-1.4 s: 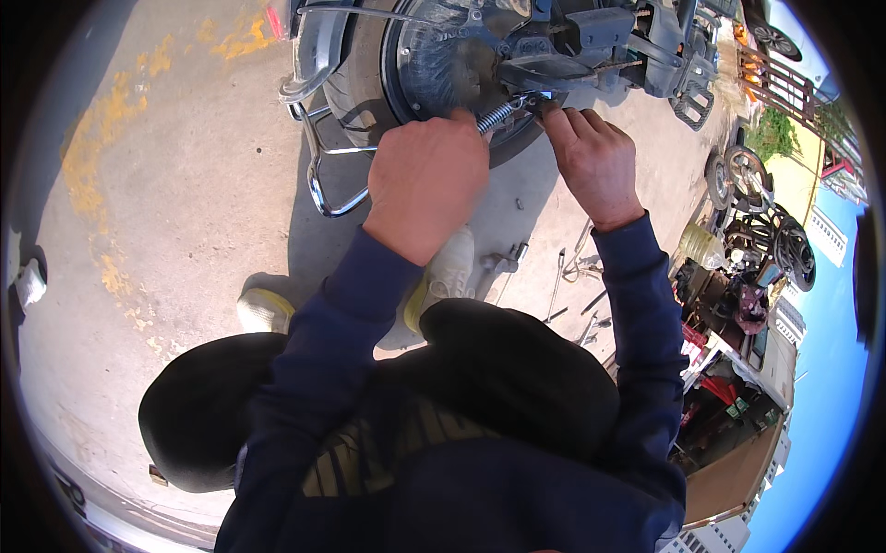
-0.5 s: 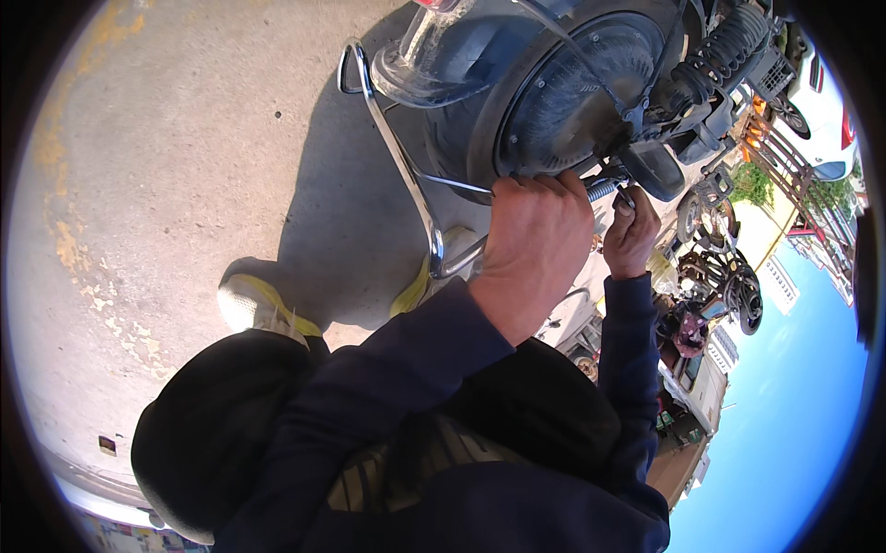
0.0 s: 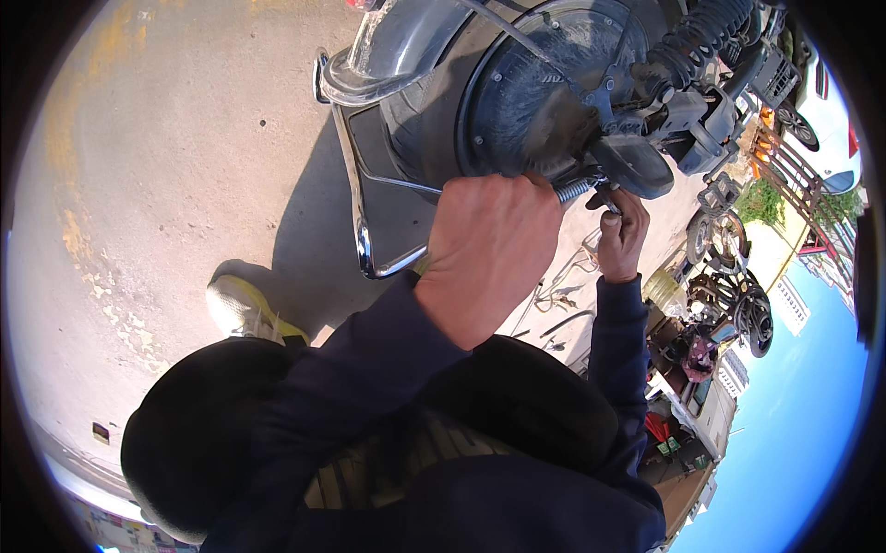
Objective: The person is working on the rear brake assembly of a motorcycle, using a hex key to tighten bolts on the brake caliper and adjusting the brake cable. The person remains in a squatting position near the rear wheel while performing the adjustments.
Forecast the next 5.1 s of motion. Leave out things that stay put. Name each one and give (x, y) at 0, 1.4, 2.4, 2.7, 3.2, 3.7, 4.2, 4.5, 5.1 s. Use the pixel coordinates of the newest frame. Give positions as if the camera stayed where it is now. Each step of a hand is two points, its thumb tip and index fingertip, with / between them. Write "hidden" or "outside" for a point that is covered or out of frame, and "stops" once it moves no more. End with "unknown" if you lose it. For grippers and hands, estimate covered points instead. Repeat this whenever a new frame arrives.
black L-shaped hex key: (609, 203) (613, 209) (510, 257) (544, 256) (554, 258) (554, 258) (554, 258) hidden hidden
T-handle socket wrench: hidden hidden (523, 315) (523, 315) (457, 296) (576, 323) (712, 382) (712, 377) (721, 367)
chrome kickstand with spring: (471, 224) (476, 232) (438, 140) (458, 151) (497, 198) stops
left hand: (557, 213)/(517, 213) (552, 222)/(540, 223) (512, 146)/(434, 133) (501, 160)/(471, 107) (473, 271)/(469, 255) (524, 283)/(501, 274) (658, 243)/(636, 269) (642, 205)/(648, 223) (632, 187)/(639, 209)
right hand: (608, 210)/(598, 194) (607, 224)/(574, 252) (469, 242)/(475, 251) (519, 264)/(524, 262) (432, 324)/(438, 325) (567, 349)/(543, 332) (695, 391)/(684, 361) (714, 387)/(702, 356) (730, 372)/(706, 362)

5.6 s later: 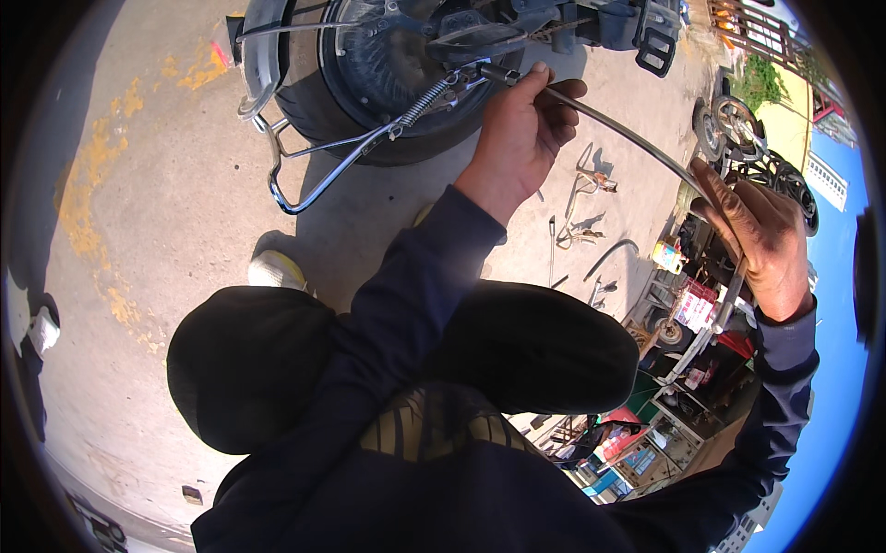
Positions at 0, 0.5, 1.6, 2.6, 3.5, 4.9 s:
T-handle socket wrench: (637, 140) (638, 141) (636, 133) (646, 124) (514, 156) (460, 208)
left hand: (543, 70)/(555, 82) (553, 73)/(569, 87) (563, 76)/(577, 86) (566, 75)/(580, 82) (471, 86)/(494, 80) (485, 130)/(483, 146)
right hand: (715, 205)/(700, 165) (742, 223)/(705, 182) (763, 214)/(778, 168) (736, 229)/(765, 194) (549, 222)/(534, 214) (507, 244)/(497, 248)

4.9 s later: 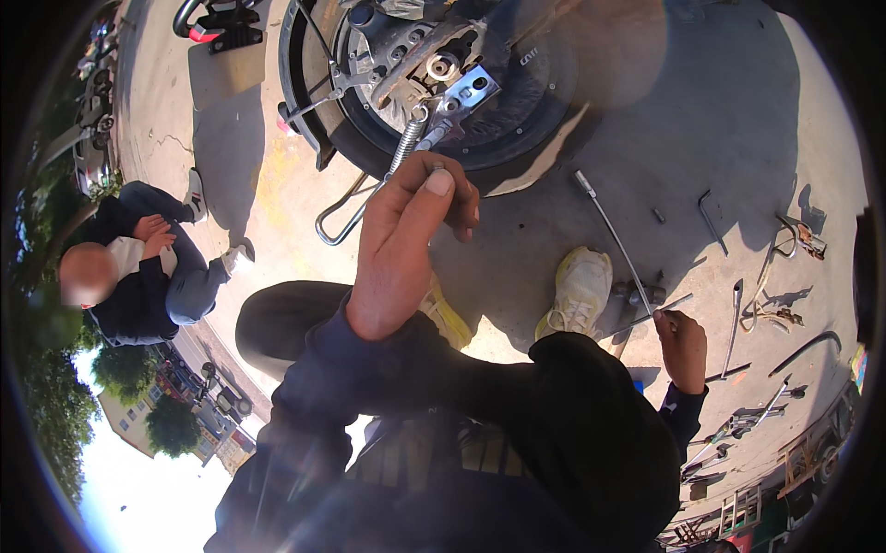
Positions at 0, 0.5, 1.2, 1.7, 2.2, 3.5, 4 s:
chrome kickstand with spring: (396, 169) (416, 151) (404, 158) (404, 157) (412, 152) (414, 165) (420, 168)
short steel bolt: (438, 169) (406, 123) (393, 152) (392, 171) (436, 166) (501, 78) (501, 76)
left hand: (448, 173)/(474, 188) (416, 123)/(427, 117) (396, 158)/(428, 161) (391, 177)/(424, 182) (439, 173)/(462, 168) (468, 135)/(424, 115) (478, 136)/(436, 136)
right hand: (655, 307)/(652, 307) (512, 98)/(481, 87) (517, 109)/(499, 76) (539, 115)/(509, 81) (515, 119)/(501, 83) (519, 91)/(511, 68) (515, 88)/(505, 73)

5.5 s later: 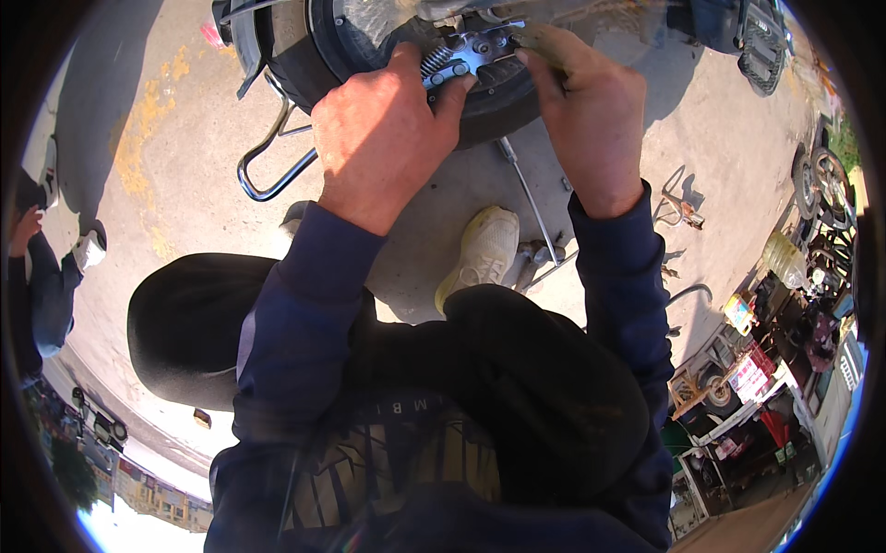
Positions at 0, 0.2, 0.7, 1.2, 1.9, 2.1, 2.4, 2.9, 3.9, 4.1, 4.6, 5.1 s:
black L-shaped hex key: (615, 195) (615, 195) (615, 195) (615, 195) (615, 195) (615, 195) (598, 187) (642, 164) (596, 71) (595, 74) (583, 71) (583, 59)
short steel bolt: (519, 43) (523, 42) (520, 41) (567, 63) (518, 150) hidden hidden hidden hidden hidden hidden hidden
left hand: (459, 82)/(409, 71) (460, 83)/(410, 69) (462, 86)/(407, 66) (460, 88)/(414, 55) (505, 140)/(509, 139) (504, 155)/(505, 161) (493, 181)/(498, 183) (410, 129)/(384, 106) (445, 86)/(395, 68) (450, 84)/(392, 61) (443, 83)/(389, 70) (452, 84)/(394, 81)
right hand: (525, 53)/(530, 30) (529, 54)/(531, 29) (526, 54)/(529, 31) (547, 88)/(570, 69) (501, 188)/(527, 157) (539, 206)/(559, 184) (591, 194)/(602, 186) (670, 157)/(652, 146) (622, 89)/(599, 71) (635, 88)/(599, 71) (582, 71)/(561, 55) (621, 2)/outside

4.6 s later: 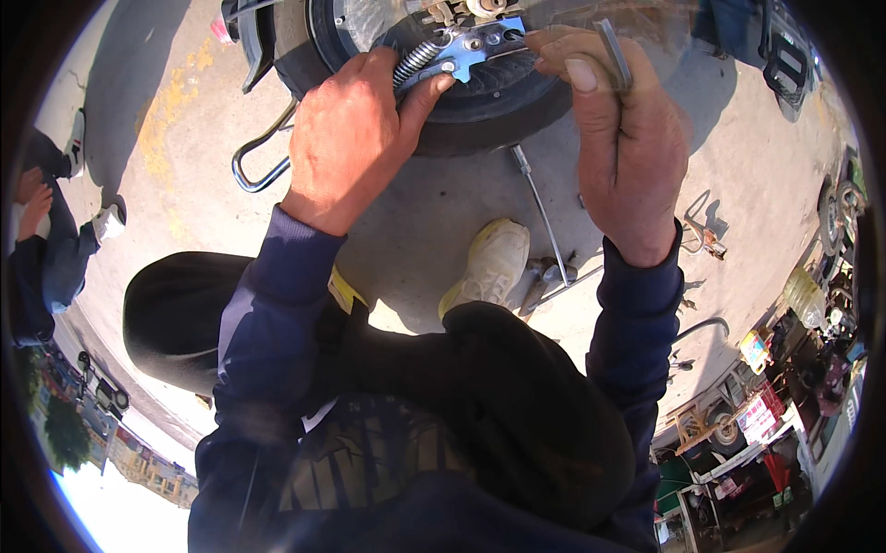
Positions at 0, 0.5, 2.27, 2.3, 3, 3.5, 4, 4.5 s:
black L-shaped hex key: (581, 66) (583, 54) (532, 77) (526, 72) (490, 154) (453, 156) (497, 93) (538, 42)
chrome kickstand with spring: (365, 111) (369, 109) (370, 109) (367, 109) (381, 110) (390, 105) (375, 110) (370, 106)
left hand: (443, 84)/(390, 70) (452, 85)/(394, 81) (443, 85)/(389, 94) (442, 86)/(389, 95) (451, 88)/(409, 96) (457, 84)/(422, 94) (444, 87)/(399, 101) (441, 87)/(397, 91)
right hand: (575, 64)/(558, 50) outside (519, 81)/(520, 92) (513, 75)/(516, 89) (498, 63)/(501, 95) (480, 67)/(479, 88) (485, 110)/(476, 167) (575, 37)/(571, 17)

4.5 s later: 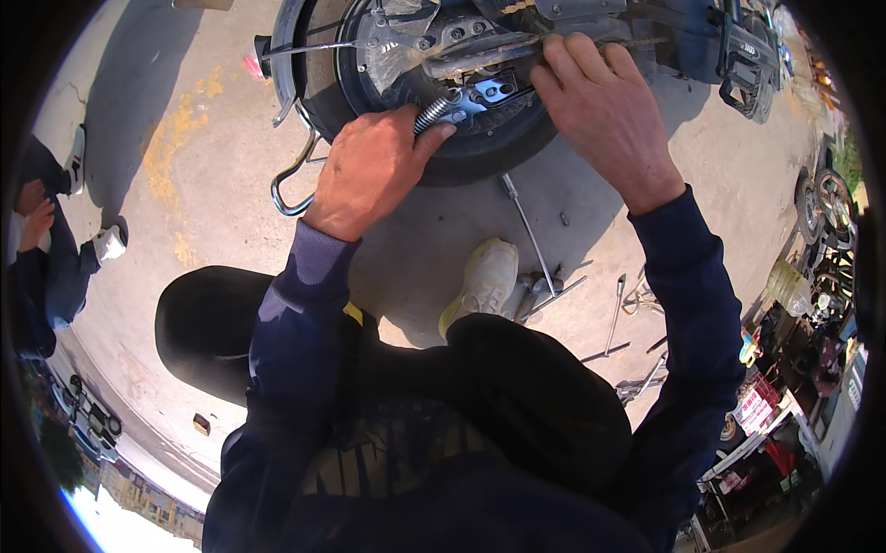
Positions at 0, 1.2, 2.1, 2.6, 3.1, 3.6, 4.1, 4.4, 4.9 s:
black L-shaped hex key: (526, 90) (560, 149) (562, 134) (553, 130) (557, 139) (555, 130) (565, 133) (553, 133) (561, 134)
left hand: (447, 129)/(408, 130) (512, 91)/(537, 106) (508, 87)/(530, 101) (508, 91)/(533, 103) stops
right hand: (556, 82)/(552, 67) (592, 179)/(546, 180) (632, 150)/(605, 121) (583, 179)/(561, 147) (581, 186)/(581, 156) (606, 176)/(547, 115) (578, 159)/(608, 108) (561, 162)/(563, 136) (574, 175)/(584, 123)

